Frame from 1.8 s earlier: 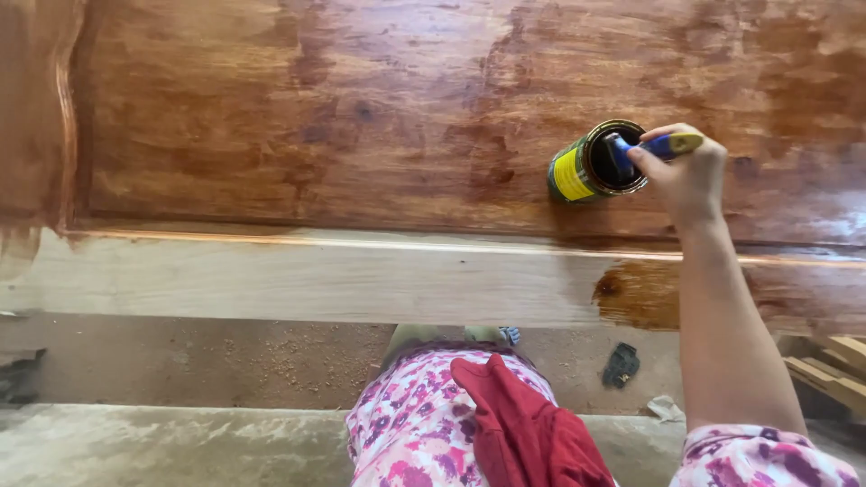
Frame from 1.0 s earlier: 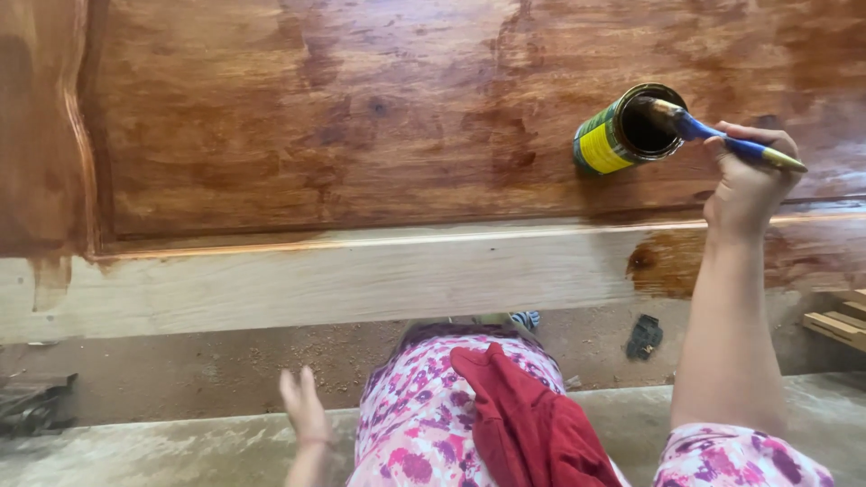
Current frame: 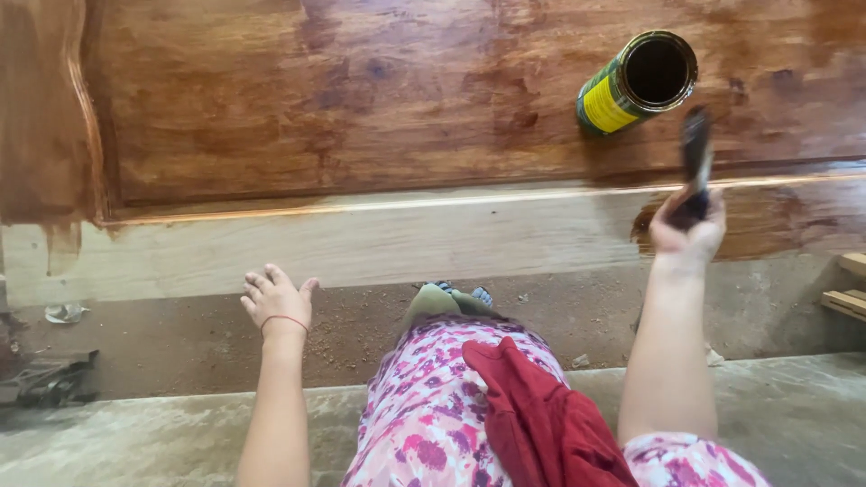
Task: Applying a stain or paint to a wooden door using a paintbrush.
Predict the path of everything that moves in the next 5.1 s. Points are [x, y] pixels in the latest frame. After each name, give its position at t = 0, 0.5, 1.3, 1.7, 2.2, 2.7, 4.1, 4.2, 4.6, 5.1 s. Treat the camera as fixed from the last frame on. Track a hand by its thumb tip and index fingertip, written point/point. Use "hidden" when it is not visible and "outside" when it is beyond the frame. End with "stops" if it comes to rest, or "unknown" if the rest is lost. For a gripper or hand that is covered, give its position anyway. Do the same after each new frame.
paintbrush with blue and yellow handle: [694, 173] [519, 248] [647, 224] [439, 225] [541, 200] [592, 196] [521, 227] [586, 228] [573, 218] [556, 191]
left hand: [313, 278]/[266, 267] [321, 289]/[276, 272] [314, 290]/[267, 273] [319, 295]/[271, 276] [311, 301]/[269, 272] [309, 300]/[264, 270] [301, 306]/[261, 277] [300, 306]/[261, 277] unknown
right hand: [717, 192]/[707, 186] [534, 240]/[545, 238] [634, 215]/[641, 218] [428, 222]/[432, 219] [539, 182]/[553, 188] [591, 175]/[602, 177] [513, 226]/[523, 231] [578, 222]/[585, 225] [567, 203]/[570, 209] [553, 174]/[564, 189]

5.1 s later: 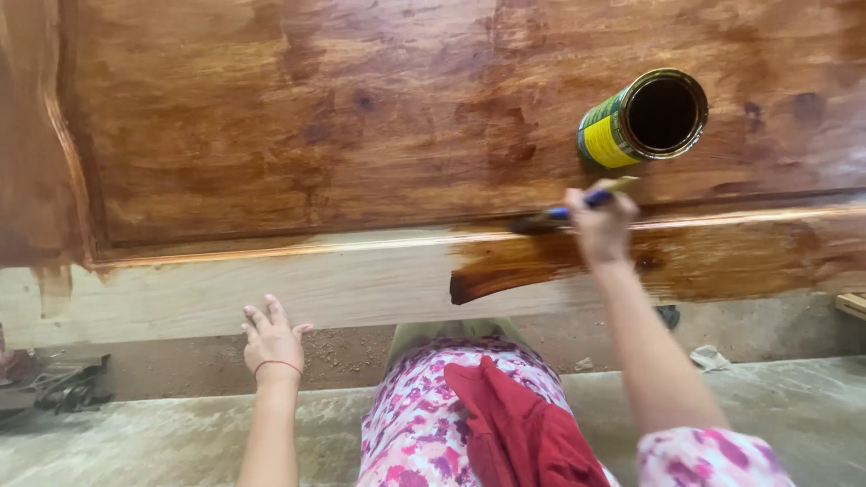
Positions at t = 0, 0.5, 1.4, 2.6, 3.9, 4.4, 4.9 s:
paintbrush with blue and yellow handle: [571, 208] [565, 222] [824, 168] [730, 175] [835, 219] [790, 244] [591, 290]
left hand: [308, 325]/[268, 295] [313, 320]/[275, 291] [330, 304]/[288, 279] [336, 306]/[297, 281] [339, 310]/[299, 284] [343, 306]/[304, 282] [347, 312]/[311, 284]
right hand: [568, 191]/[580, 207] [570, 205]/[573, 213] [815, 156]/[831, 155] [728, 162]/[741, 168] [843, 203]/[847, 213] [804, 235]/[798, 247] [617, 279]/[604, 287]

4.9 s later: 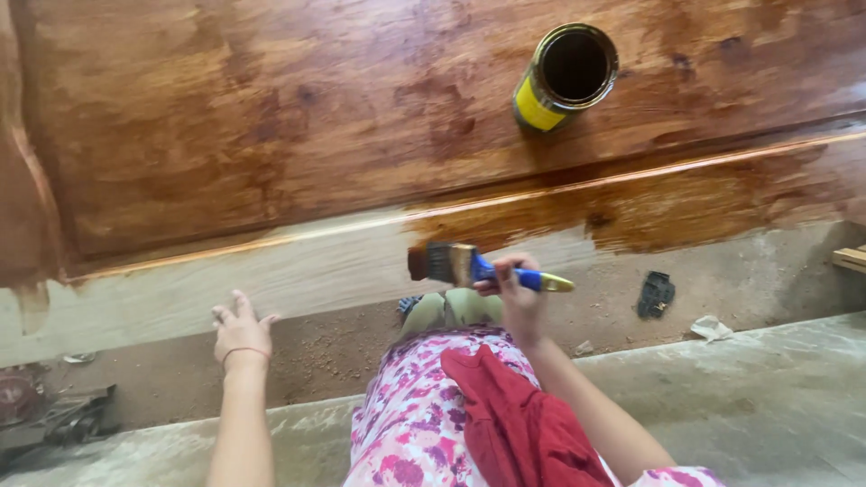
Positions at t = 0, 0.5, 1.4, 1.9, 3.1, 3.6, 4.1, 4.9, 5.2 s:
paintbrush with blue and yellow handle: [484, 271] [551, 267] [517, 257] [606, 239] [525, 283] [534, 303] [545, 298] [659, 239] [570, 258]
left hand: [274, 317]/[235, 293] [271, 314]/[234, 290] [270, 311]/[232, 286] [264, 309]/[225, 285] [265, 308]/[228, 282] [261, 306]/[226, 278] [262, 305]/[230, 278] [288, 318]/[259, 299] [291, 322]/[264, 302]
right hand: [504, 257]/[500, 267] [552, 264]/[557, 266] [517, 259]/[519, 260] [600, 239]/[606, 234] [520, 292]/[523, 290] [533, 308]/[534, 307] [537, 297]/[539, 296] [649, 243]/[652, 241] [565, 258]/[569, 259]

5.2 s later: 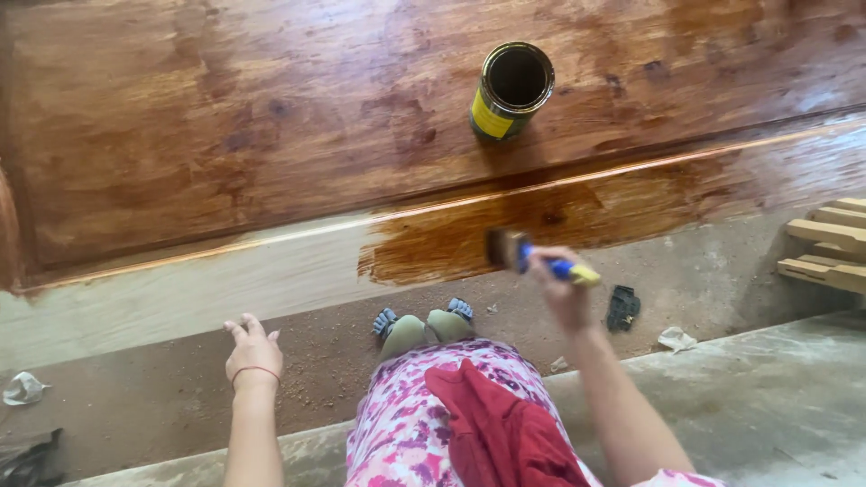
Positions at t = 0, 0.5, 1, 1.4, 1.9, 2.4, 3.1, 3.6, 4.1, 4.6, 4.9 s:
paintbrush with blue and yellow handle: [536, 257] [643, 205] [587, 263] [599, 252] [623, 247] [387, 297] [459, 263] [429, 217] [303, 250] [460, 225] [381, 235]
left hand: [274, 334]/[247, 316] [276, 337]/[247, 322] [275, 336]/[249, 322] [275, 336]/[247, 323] [260, 339]/[234, 325] [261, 334]/[246, 317] [250, 348]/[208, 305] [250, 348]/[210, 304] [254, 343]/[210, 304] [239, 340]/[196, 305] [244, 344]/[204, 308]
right hand: [532, 258]/[535, 258] [628, 195]/[629, 198] [581, 265]/[583, 263] [601, 240]/[607, 248] [606, 237]/[617, 244] [381, 289]/[383, 303] [448, 248]/[450, 255] [429, 208]/[427, 218] [302, 241]/[309, 246] [448, 211]/[452, 223] [378, 227]/[383, 235]

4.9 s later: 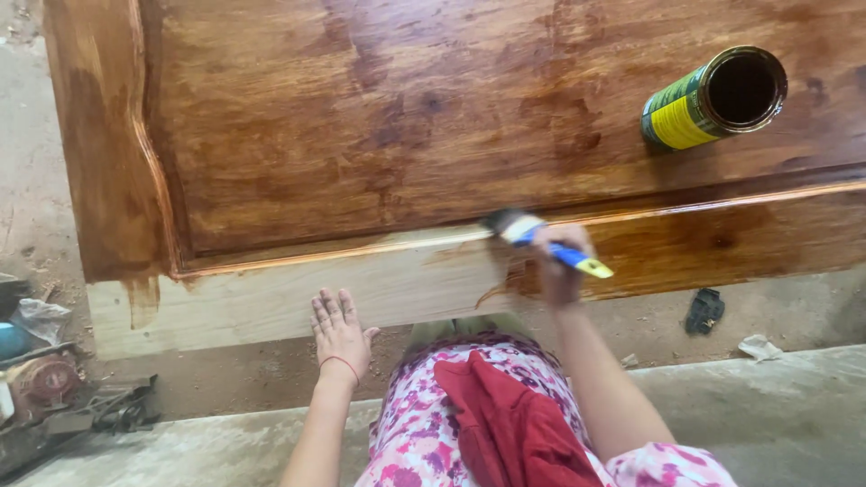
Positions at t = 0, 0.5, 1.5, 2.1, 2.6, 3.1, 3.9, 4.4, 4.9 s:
paintbrush with blue and yellow handle: [544, 241] [574, 235] [796, 78] [742, 82] [577, 86] [467, 112] [463, 122] [467, 136] [456, 152]
open stain can with yellow and green label: [713, 99] [713, 99] [713, 99] [673, 109] [524, 114] [423, 144] [393, 154] stops
left hand: [376, 332]/[343, 293] [379, 331]/[345, 291] [379, 327]/[345, 290] [380, 330]/[346, 291] [389, 329]/[355, 292] [399, 342]/[372, 298] [287, 330]/[233, 318] [289, 339]/[232, 325] [283, 344]/[225, 324]
right hand: [541, 232]/[548, 241] [566, 221]/[579, 223] [795, 58]/[815, 58] [762, 57]/[767, 62] [572, 72]/[576, 72] [451, 109]/[462, 106] [456, 123]/[462, 109] [469, 134]/[480, 124] [476, 158]/[492, 155]

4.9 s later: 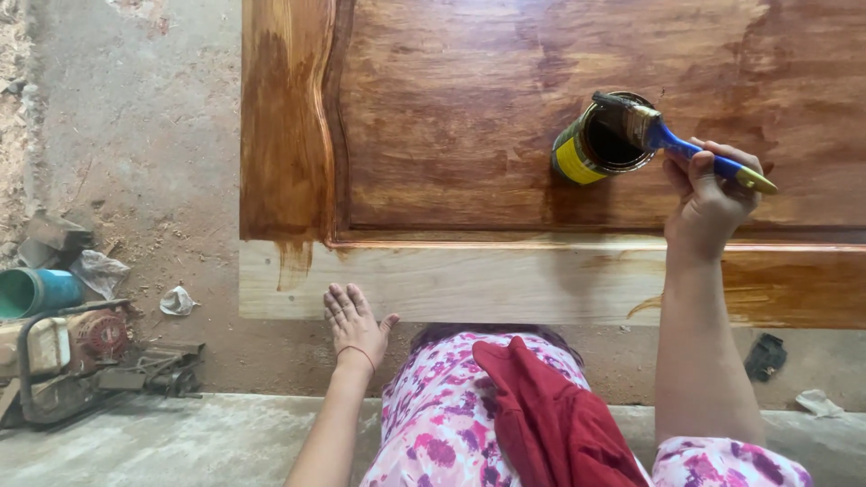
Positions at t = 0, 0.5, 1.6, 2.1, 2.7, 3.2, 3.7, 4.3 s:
paintbrush with blue and yellow handle: [677, 141] [663, 143] [659, 262] [566, 274] [752, 290] [508, 252] [730, 221] [620, 214]
right hand: [705, 148]/[717, 147] [693, 152]/[700, 149] [703, 274]/[682, 269] [576, 264]/[584, 270] [743, 269]/[756, 278] [506, 251]/[511, 246] [713, 225]/[726, 215] [625, 211]/[622, 209]

